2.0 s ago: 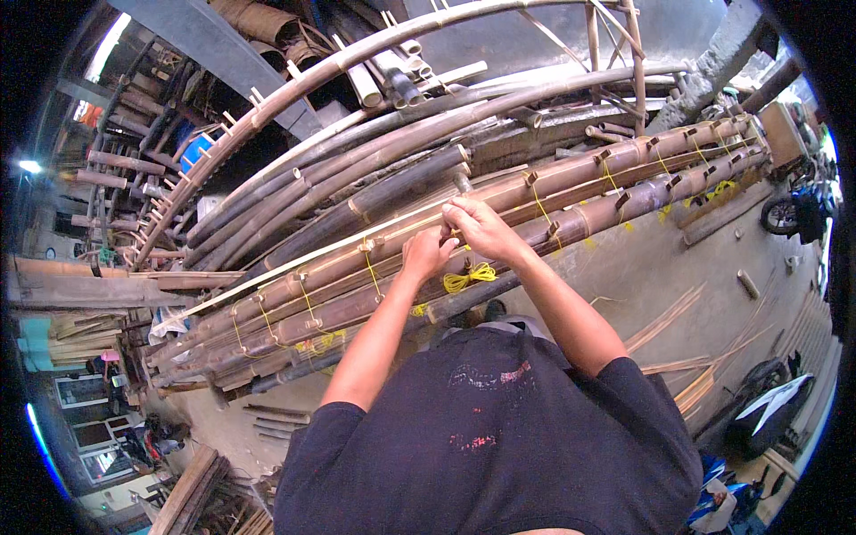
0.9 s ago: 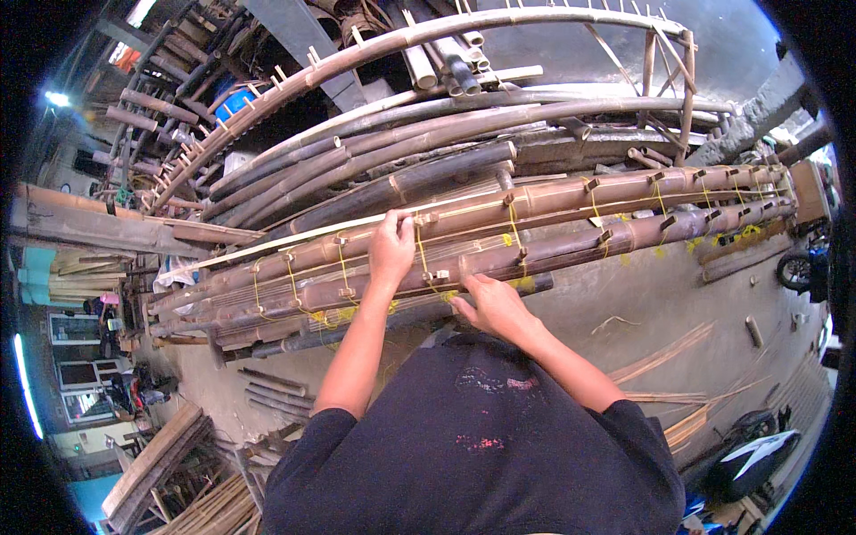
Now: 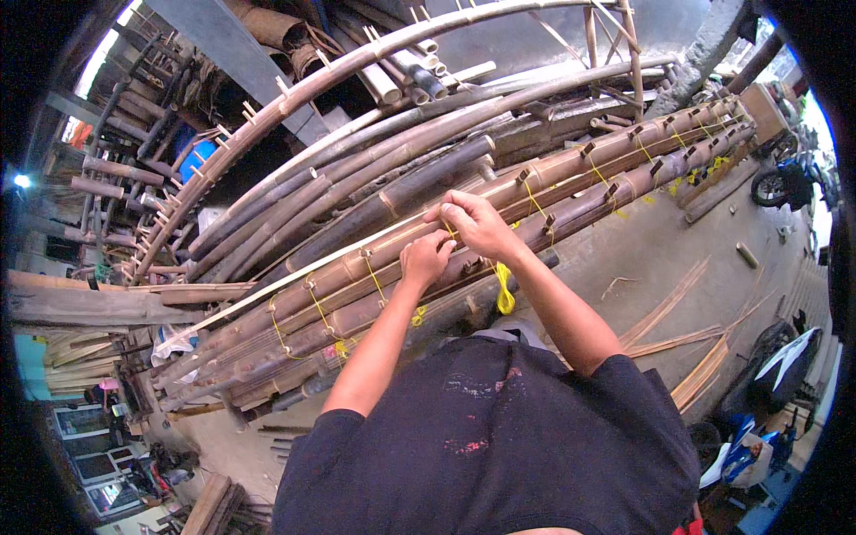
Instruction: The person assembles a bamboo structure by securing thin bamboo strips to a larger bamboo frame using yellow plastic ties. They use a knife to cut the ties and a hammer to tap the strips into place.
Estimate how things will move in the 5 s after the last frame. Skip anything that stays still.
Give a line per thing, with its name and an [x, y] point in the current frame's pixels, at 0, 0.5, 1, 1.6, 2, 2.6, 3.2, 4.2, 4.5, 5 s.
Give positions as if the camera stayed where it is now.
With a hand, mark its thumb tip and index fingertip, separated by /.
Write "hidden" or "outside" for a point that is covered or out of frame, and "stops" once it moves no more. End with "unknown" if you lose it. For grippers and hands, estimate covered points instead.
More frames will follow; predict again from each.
yellow plastic twine bundle: [504, 290] [496, 304] [489, 316] [477, 303] hidden hidden hidden hidden hidden hidden
left hand: [452, 243]/[447, 239] [444, 248]/[439, 240] [446, 247]/[443, 241] [447, 246]/[445, 242] [443, 249]/[440, 243] [446, 255]/[445, 250] [364, 264]/[363, 258] [384, 280]/[381, 272] stops
right hand: [443, 209]/[437, 220] [451, 239]/[462, 243] [466, 274]/[470, 265] [448, 220]/[450, 208] [403, 192]/[411, 208] [393, 182]/[408, 189] [403, 220]/[413, 203] [374, 253]/[367, 264] stops

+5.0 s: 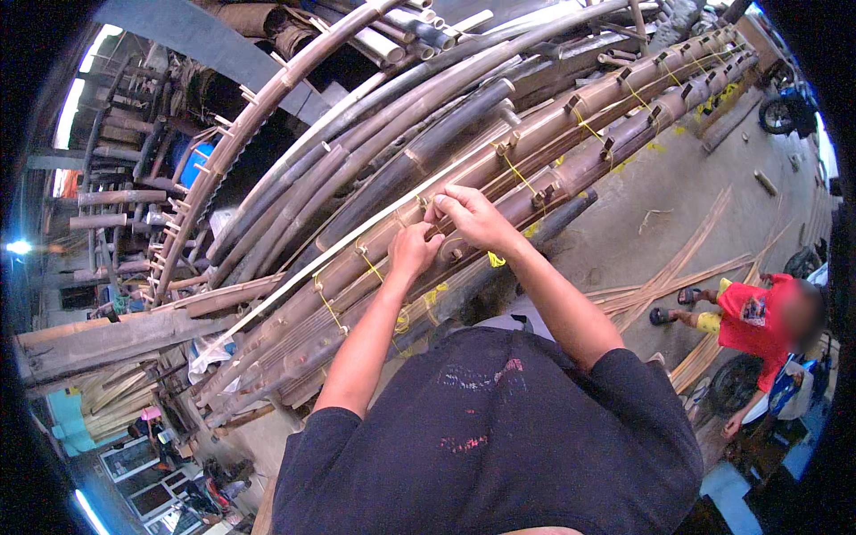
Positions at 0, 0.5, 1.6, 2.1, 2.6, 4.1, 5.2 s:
yellow plastic twine bundle: hidden hidden hidden hidden hidden [354, 341] [430, 310]
left hand: [442, 237]/[434, 226] [438, 233]/[434, 226] [388, 268]/[386, 263] [391, 266]/[387, 260] [390, 272]/[386, 262] [346, 301]/[343, 292] [334, 265]/[322, 253]
right hand: [437, 199]/[433, 215] [438, 227]/[439, 238] [385, 288]/[386, 291] [339, 253]/[353, 261] [421, 349]/[432, 345] [335, 368]/[350, 365] [506, 271]/[498, 275]

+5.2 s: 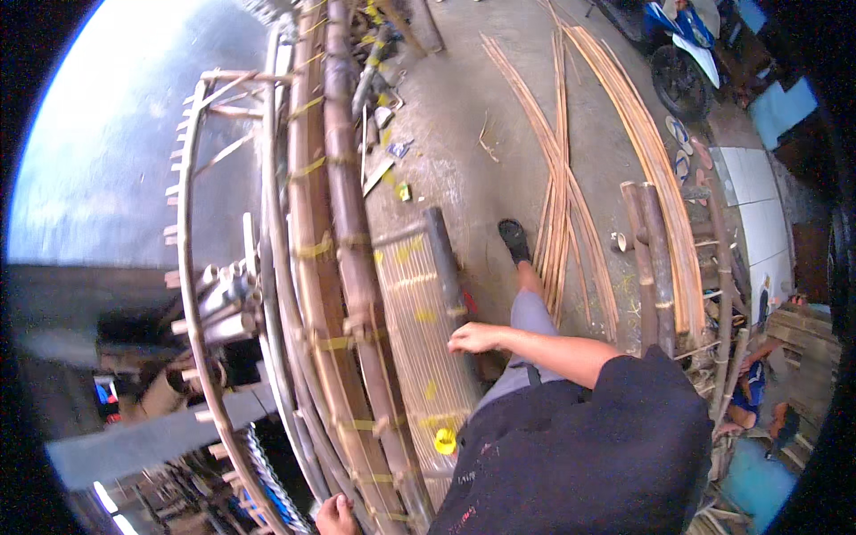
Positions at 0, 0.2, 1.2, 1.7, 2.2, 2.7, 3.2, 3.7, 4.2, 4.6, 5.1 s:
long thin bamboo strip: [560, 174] [560, 174] [562, 141] outside [330, 136] [315, 118] [312, 31] [316, 1] outside outside outside
yellow plastic twine bundle: hidden hidden hidden hidden hidden hidden hidden hidden hidden [265, 10] [320, 9]
left hand: [350, 500]/[342, 499] [421, 284]/[415, 280] [470, 262]/[468, 266] [447, 142]/[431, 139] [364, 333]/[373, 341] [288, 300]/[287, 316] [322, 10]/[314, 16] [323, 7]/[321, 10] [330, 7]/[327, 11] [333, 5]/[330, 11] outside/[326, 3]
right hand: [447, 358]/[451, 363] [513, 232]/[516, 236] [560, 166]/[564, 166] [435, 2]/[434, 3] [328, 161]/[329, 163] [399, 110]/[397, 121] [404, 15]/[405, 22] outside/[392, 6] outside/[357, 4] outside/[293, 8] outside

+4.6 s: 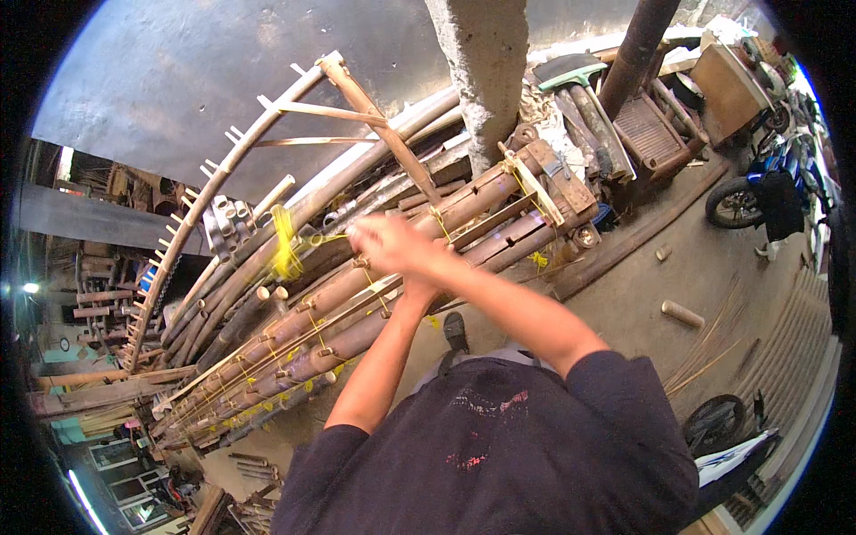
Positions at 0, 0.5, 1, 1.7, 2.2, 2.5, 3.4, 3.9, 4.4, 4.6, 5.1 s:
yellow plastic twine bundle: [285, 246] [384, 278] [430, 163] hidden hidden hidden hidden hidden hidden hidden hidden
yellow plastic twine bundle: hidden hidden hidden [361, 183] [436, 179] [507, 112] hidden hidden hidden hidden hidden
yellow plastic twine bundle: hidden hidden hidden hidden hidden hidden [261, 261] [372, 231] hidden hidden hidden
left hand: [451, 250]/[443, 245] [446, 237]/[446, 241] [445, 185]/[432, 191] [513, 207]/[509, 212] [512, 188]/[514, 195] [478, 140]/[475, 145] [387, 284]/[389, 281] [348, 229]/[362, 235] [359, 237]/[364, 236] [360, 242]/[365, 237] [365, 242]/[367, 236]
right hand: [366, 230]/[370, 229] [456, 316]/[475, 319] [508, 285]/[507, 281] [458, 182]/[467, 174] [526, 270]/[537, 273] [527, 277]/[537, 277] [335, 245]/[354, 238] [396, 359]/[409, 357] [488, 437]/[494, 437] [480, 415]/[486, 413] [471, 425]/[478, 424]

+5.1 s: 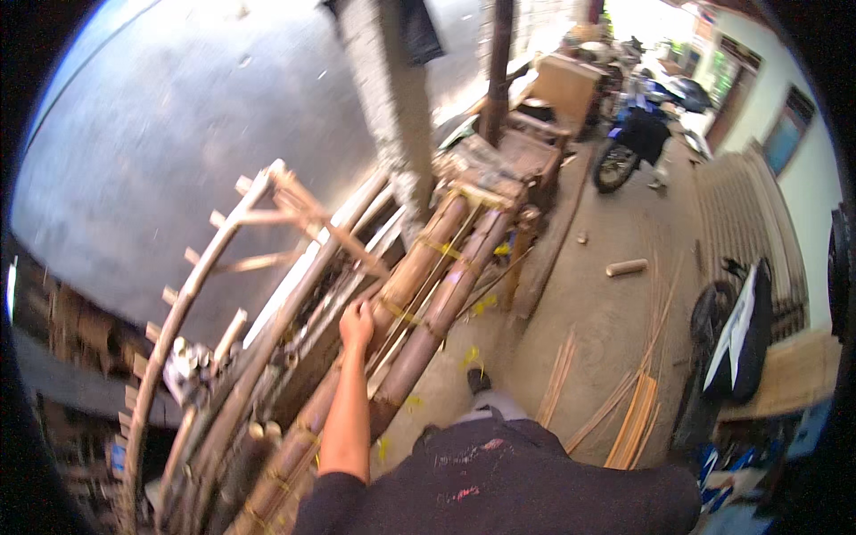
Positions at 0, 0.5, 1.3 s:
left hand: [366, 302]/[363, 301] [353, 387]/[344, 376] [356, 384]/[358, 384]
right hand: [533, 435]/[536, 433] [435, 418]/[432, 418] [384, 435]/[398, 430]

